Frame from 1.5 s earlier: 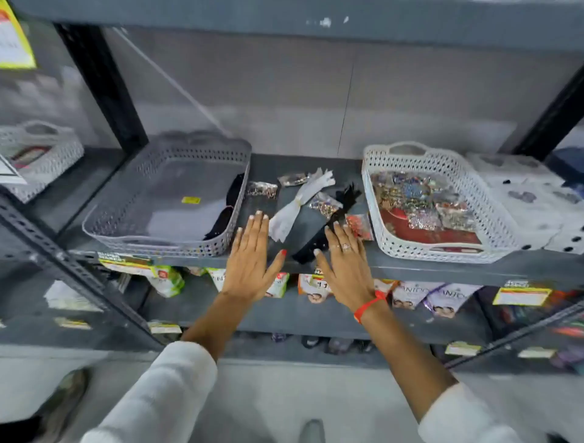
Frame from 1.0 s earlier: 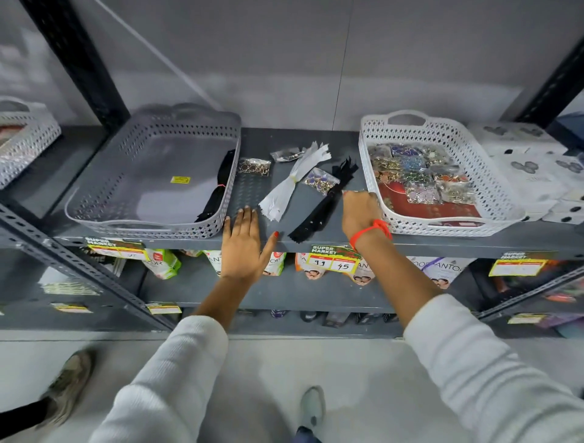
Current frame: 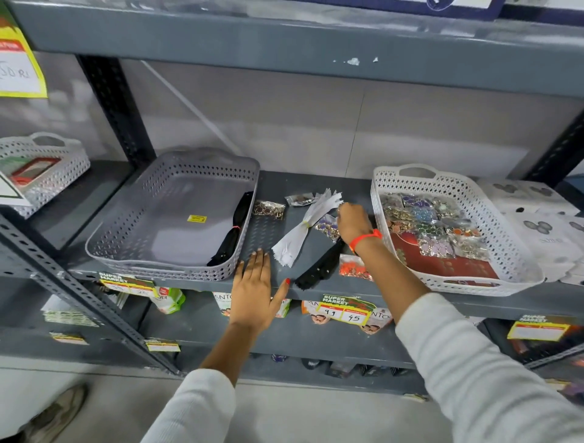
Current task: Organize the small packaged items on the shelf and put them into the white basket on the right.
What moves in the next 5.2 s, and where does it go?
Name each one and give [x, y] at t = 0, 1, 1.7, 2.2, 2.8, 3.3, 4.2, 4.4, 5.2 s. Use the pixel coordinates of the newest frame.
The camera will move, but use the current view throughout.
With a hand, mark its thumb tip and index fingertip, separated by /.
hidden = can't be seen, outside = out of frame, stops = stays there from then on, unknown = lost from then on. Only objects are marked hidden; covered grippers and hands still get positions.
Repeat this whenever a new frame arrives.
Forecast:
packet of purple beads: [328, 227] [362, 253] stops
packet of bronze ring beads: [269, 210] [269, 210] [269, 210] [269, 210] [269, 210] [269, 210] [351, 225] [357, 232] hidden
packet of gold beads: [301, 199] [301, 199] [301, 199] [301, 199] [301, 199] [301, 199] [301, 199] [301, 199] [263, 181]
bundle of black zippers: [328, 257] [336, 255] [301, 230] [300, 224] [293, 210] stops
bundle of white zippers: [307, 226] [307, 226] [307, 226] [283, 231] [286, 217] stops
left hand: [287, 276]/[263, 252] [288, 277]/[264, 251] [286, 277]/[264, 251] [287, 276]/[265, 255] [287, 278]/[265, 258] [286, 277]/[266, 258] [286, 279]/[264, 259] [287, 278]/[264, 256] [293, 259]/[274, 235]
right hand: [347, 218]/[343, 221] [361, 235]/[354, 239] [321, 220]/[306, 219] [314, 212]/[305, 215] [297, 199]/[290, 201] [274, 192]/[274, 197] [352, 208]/[346, 209] [358, 217]/[350, 215] [264, 182]/[267, 181]

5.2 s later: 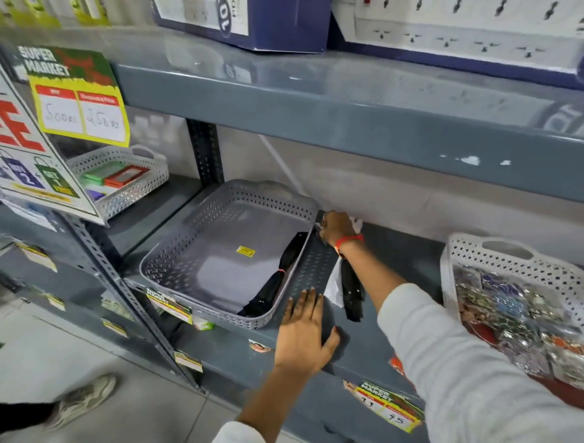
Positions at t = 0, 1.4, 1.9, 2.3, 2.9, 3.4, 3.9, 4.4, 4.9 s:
packet of orange beads: [397, 364] [397, 364] [397, 364] [397, 364] [397, 364] [409, 371] [464, 309] [485, 344] [495, 355]
packet of gold beads: [319, 225] [410, 279] stops
bundle of black zippers: [349, 279] [349, 279] [346, 266] [334, 251] stops
bundle of white zippers: [336, 277] [336, 277] [338, 270] [327, 256] [330, 253] stops
left hand: [336, 324]/[319, 289] [335, 323]/[318, 287] [335, 325]/[319, 289] [335, 325]/[317, 287] [344, 328]/[332, 289] [383, 343]/[375, 305] stops
right hand: [320, 228]/[323, 226] [408, 268]/[405, 274] [332, 252]/[354, 253] [326, 239]/[341, 234] [385, 301]/[385, 295] [434, 349]/[422, 344] [489, 299]/[471, 299] [480, 322]/[472, 313] [442, 327]/[445, 338]

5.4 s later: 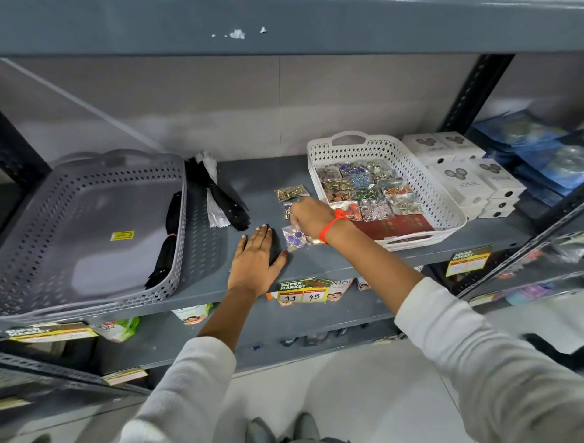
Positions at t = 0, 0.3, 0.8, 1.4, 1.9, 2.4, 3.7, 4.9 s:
packet of purple beads: [297, 237] [331, 177] [358, 232] stops
packet of bronze ring beads: [289, 211] [289, 211] [289, 211] [299, 212] [336, 176] [387, 226] hidden [386, 229]
packet of gold beads: [291, 193] [291, 193] [291, 193] [291, 193] [291, 193] [291, 193] [292, 158] hidden
right hand: [308, 217]/[297, 220] [349, 172]/[343, 174] [360, 219]/[357, 221] [301, 194]/[294, 196] [354, 159]/[338, 159] [391, 216]/[384, 207] [300, 149]/[296, 153] [398, 189]/[393, 185]

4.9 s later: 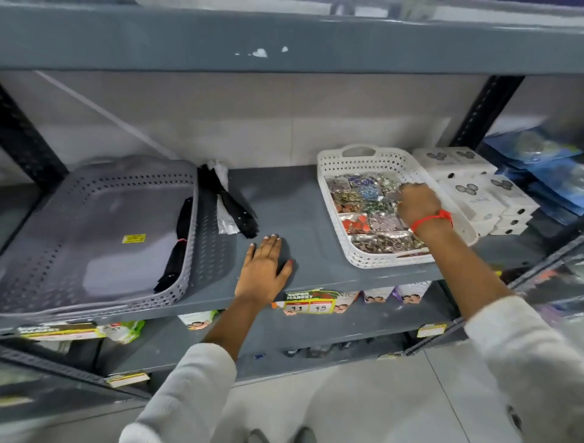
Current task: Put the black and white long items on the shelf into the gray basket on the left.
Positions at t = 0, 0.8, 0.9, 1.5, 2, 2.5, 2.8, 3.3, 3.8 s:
bundle of black zippers: [228, 201] [228, 198] [225, 198] [197, 174] [182, 234] [179, 223] stops
bundle of white zippers: [223, 206] [223, 206] [223, 206] [223, 206] [223, 206] [221, 194] [222, 194] [221, 172] [151, 226]
left hand: [289, 259]/[279, 234] [244, 206]/[219, 199] [240, 207]/[218, 201] [200, 169]/[196, 169] [187, 243]/[180, 231] [222, 183]/[220, 180] [237, 208]/[220, 204] [219, 177]/[216, 176] [140, 222]/[145, 225]
right hand: [410, 203]/[405, 199] [272, 252]/[286, 230] [272, 253]/[285, 229] [272, 253]/[285, 231] stops

